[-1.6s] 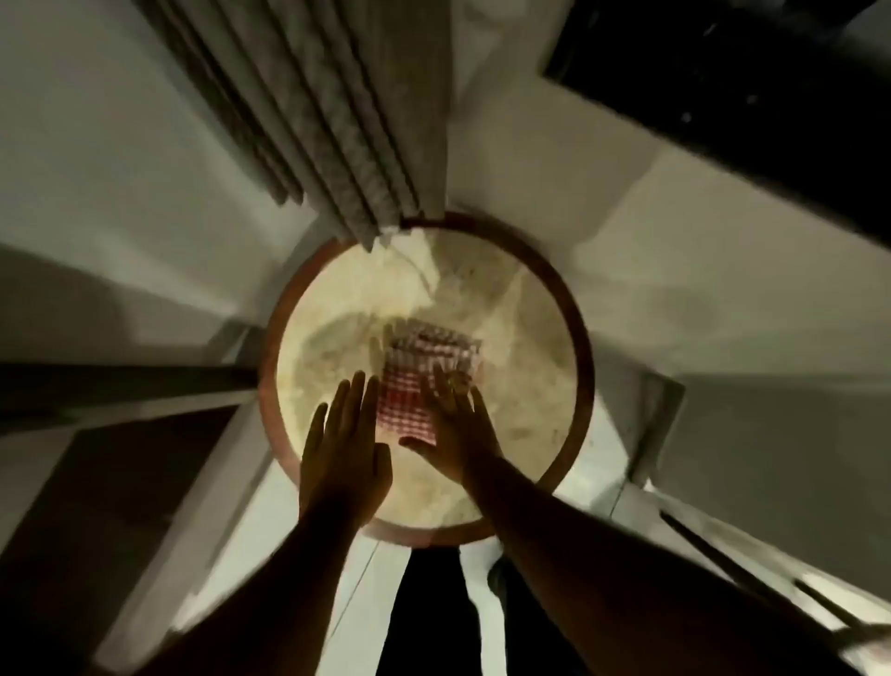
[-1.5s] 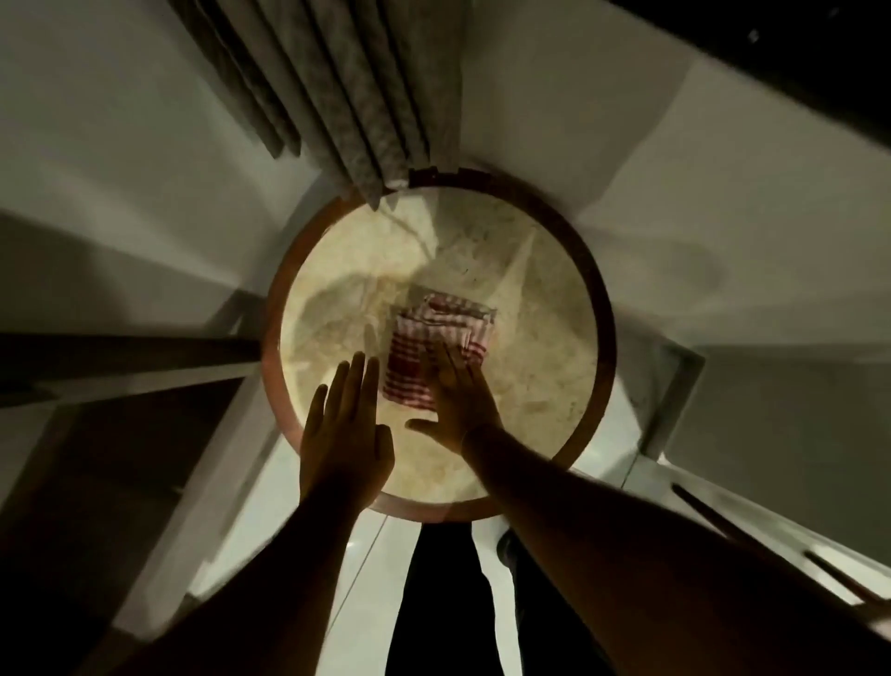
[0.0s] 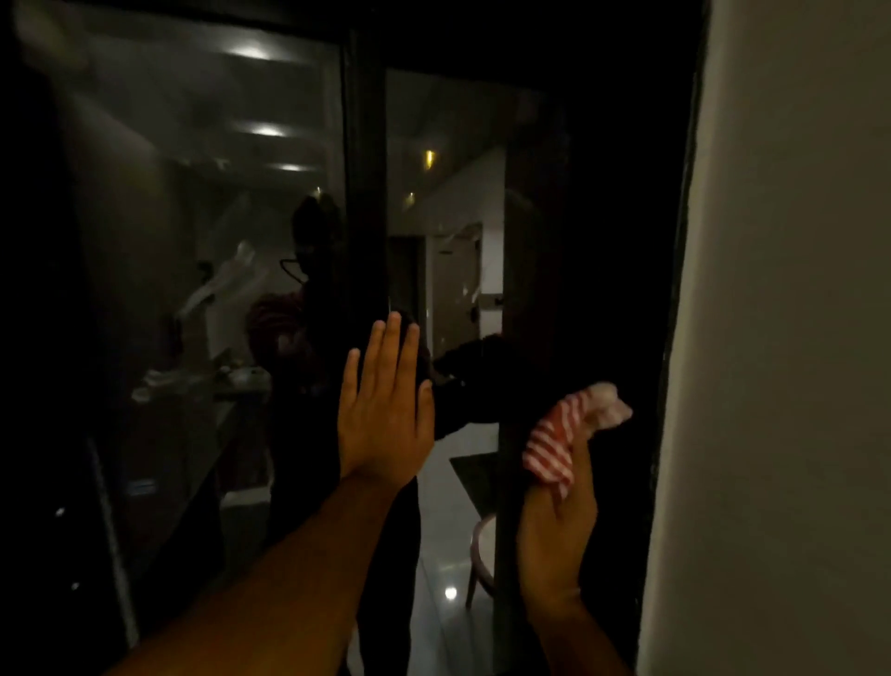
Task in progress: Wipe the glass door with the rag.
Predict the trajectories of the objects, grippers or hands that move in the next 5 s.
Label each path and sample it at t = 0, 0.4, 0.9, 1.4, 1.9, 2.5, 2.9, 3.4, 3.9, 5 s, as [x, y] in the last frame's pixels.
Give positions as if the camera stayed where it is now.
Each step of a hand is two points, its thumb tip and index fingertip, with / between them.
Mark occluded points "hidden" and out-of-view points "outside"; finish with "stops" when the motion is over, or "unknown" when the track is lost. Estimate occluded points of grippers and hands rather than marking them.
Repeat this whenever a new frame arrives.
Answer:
red and white checkered rag: [568, 432] [479, 346] [483, 169] [550, 156] [537, 242] [443, 175] [497, 197] [527, 370] [376, 198] [155, 422]
left hand: [420, 380]/[401, 326] [418, 385]/[402, 322] [423, 385]/[401, 327] [423, 386]/[398, 328] [434, 384]/[397, 321] [430, 378]/[400, 321] [425, 383]/[398, 324] [426, 380]/[399, 324] [250, 305]/[188, 224] outside
right hand: [541, 457]/[567, 431] [429, 398]/[433, 348] [451, 229]/[452, 189] [507, 197]/[518, 146] [510, 272]/[512, 228] [422, 234]/[405, 184] [468, 256]/[463, 213] [499, 410]/[504, 358] [323, 248]/[333, 164] [159, 479]/[103, 448]

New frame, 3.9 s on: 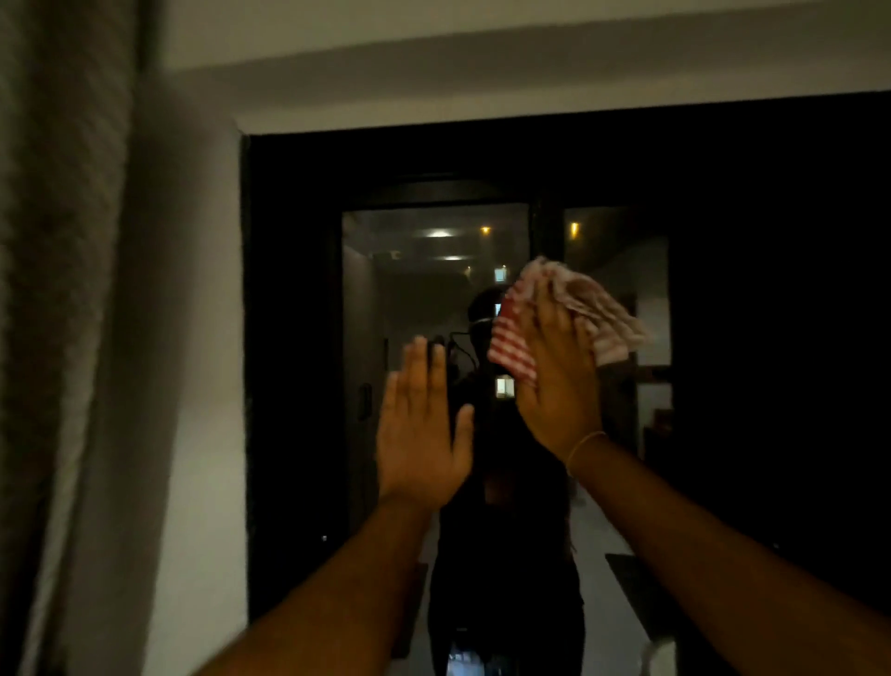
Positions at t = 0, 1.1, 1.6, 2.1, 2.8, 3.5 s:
red and white checkered rag: [560, 318] [384, 482] [472, 268] [478, 562] [431, 329] outside
left hand: [461, 400]/[427, 344] [318, 370]/[300, 311] [322, 380]/[306, 315] [325, 381]/[308, 314] [326, 387]/[307, 318] outside
right hand: [515, 356]/[525, 294] [384, 527]/[352, 497] [431, 324]/[427, 274] [469, 592]/[446, 565] [415, 375]/[395, 335] outside

